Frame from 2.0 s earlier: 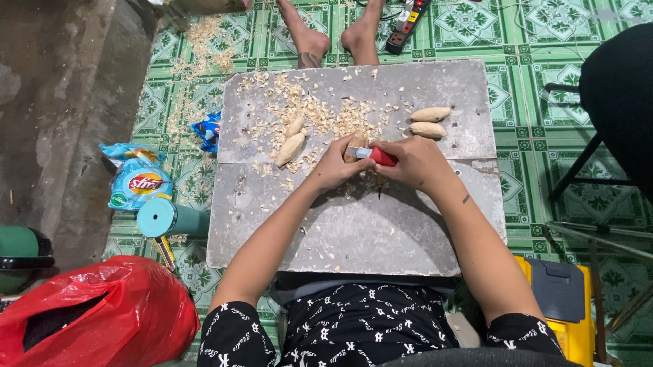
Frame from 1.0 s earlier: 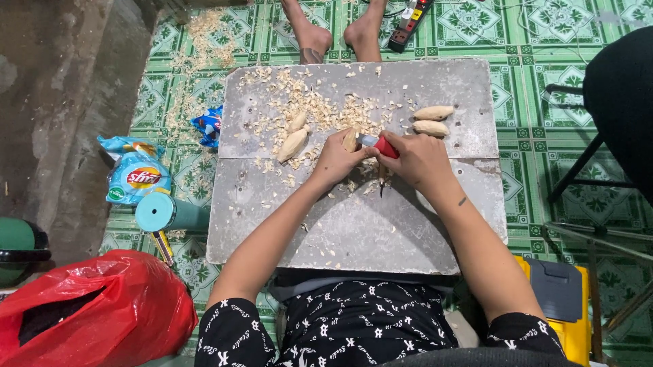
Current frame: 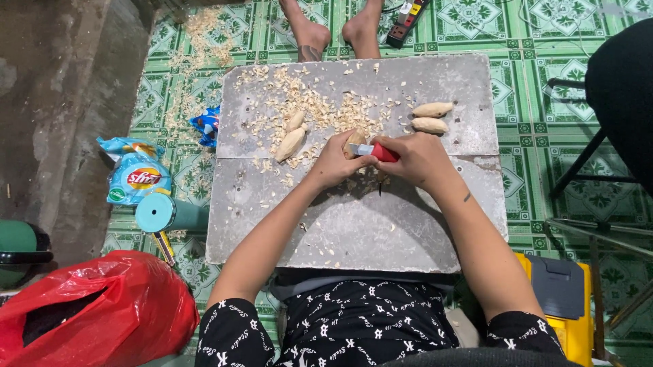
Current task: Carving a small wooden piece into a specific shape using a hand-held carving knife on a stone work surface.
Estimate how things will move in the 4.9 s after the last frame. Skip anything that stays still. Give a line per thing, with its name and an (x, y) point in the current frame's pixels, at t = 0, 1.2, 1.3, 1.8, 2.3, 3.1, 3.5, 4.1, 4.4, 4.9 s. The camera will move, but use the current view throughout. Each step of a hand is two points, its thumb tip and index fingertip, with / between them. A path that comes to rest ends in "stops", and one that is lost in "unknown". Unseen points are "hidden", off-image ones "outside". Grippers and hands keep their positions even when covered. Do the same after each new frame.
small tapered wooden piece: (353, 144) (345, 137) (346, 138) (350, 142) (347, 143) (342, 136) (344, 138) (348, 146) (347, 143) (345, 142)
left hand: (379, 161)/(361, 155) (378, 151)/(358, 147) (378, 152)/(358, 147) (377, 157)/(363, 148) (377, 155)/(354, 154) (375, 146)/(349, 150) (376, 153)/(353, 147) stops

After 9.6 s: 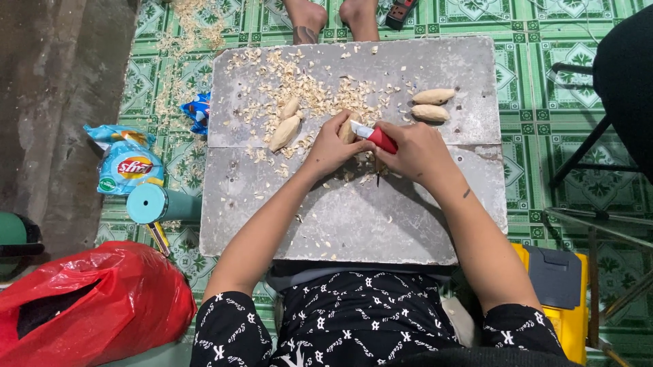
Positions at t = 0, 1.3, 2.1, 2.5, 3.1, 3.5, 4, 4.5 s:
left hand: (377, 144)/(360, 126) (382, 155)/(361, 143) (380, 137)/(357, 140) (381, 147)/(367, 131) (379, 145)/(349, 141) (382, 137)/(355, 138) (379, 149)/(369, 130) (378, 146)/(356, 144)
right hand: (379, 153)/(378, 128) (378, 156)/(378, 131) (383, 142)/(384, 116) (377, 152)/(375, 127) (379, 147)/(380, 123) (381, 142)/(383, 118) (377, 154)/(377, 127) (378, 150)/(378, 123)

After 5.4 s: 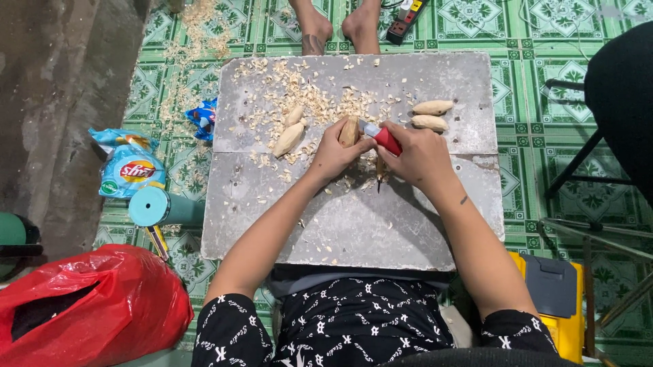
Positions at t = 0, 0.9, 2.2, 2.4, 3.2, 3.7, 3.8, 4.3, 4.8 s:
left hand: (376, 143)/(359, 136) (381, 152)/(360, 144) (380, 155)/(370, 143) (382, 159)/(368, 144) (385, 155)/(360, 151) (384, 151)/(358, 148) (383, 144)/(354, 147) (376, 136)/(360, 142) (374, 141)/(362, 145)

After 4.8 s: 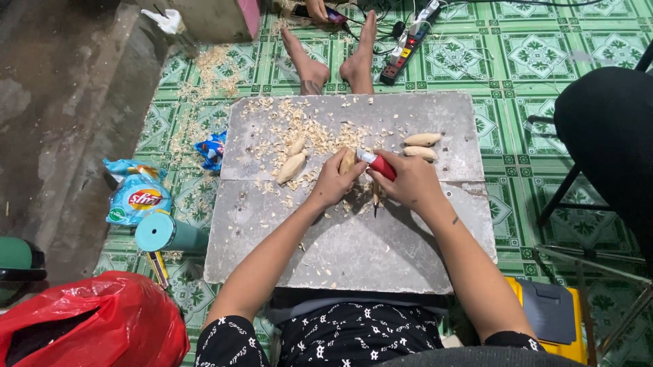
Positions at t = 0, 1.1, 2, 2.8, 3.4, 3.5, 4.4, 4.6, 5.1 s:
left hand: (369, 164)/(358, 169) (361, 170)/(356, 167) (374, 179)/(355, 178) (373, 174)/(351, 175) (372, 173)/(349, 167) (374, 176)/(351, 166) (371, 170)/(347, 175) (371, 172)/(349, 170) (375, 182)/(364, 170)

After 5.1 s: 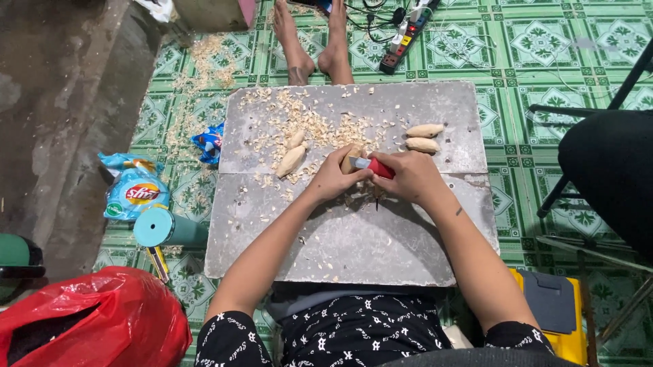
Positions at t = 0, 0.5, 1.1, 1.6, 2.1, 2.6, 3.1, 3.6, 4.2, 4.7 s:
left hand: (375, 176)/(363, 164) (374, 172)/(350, 169) (370, 165)/(352, 161) (375, 176)/(355, 173) (374, 165)/(350, 168) (377, 168)/(357, 163) (378, 170)/(356, 173) (376, 165)/(355, 167) (374, 176)/(362, 169) (373, 163)/(352, 169)
right hand: (375, 178)/(374, 158) (373, 174)/(374, 152) (373, 171)/(375, 151) (374, 178)/(372, 158) (372, 168)/(374, 148) (376, 172)/(377, 152) (376, 172)/(376, 151) (374, 169)/(376, 148) (373, 176)/(372, 155) (376, 165)/(376, 144)

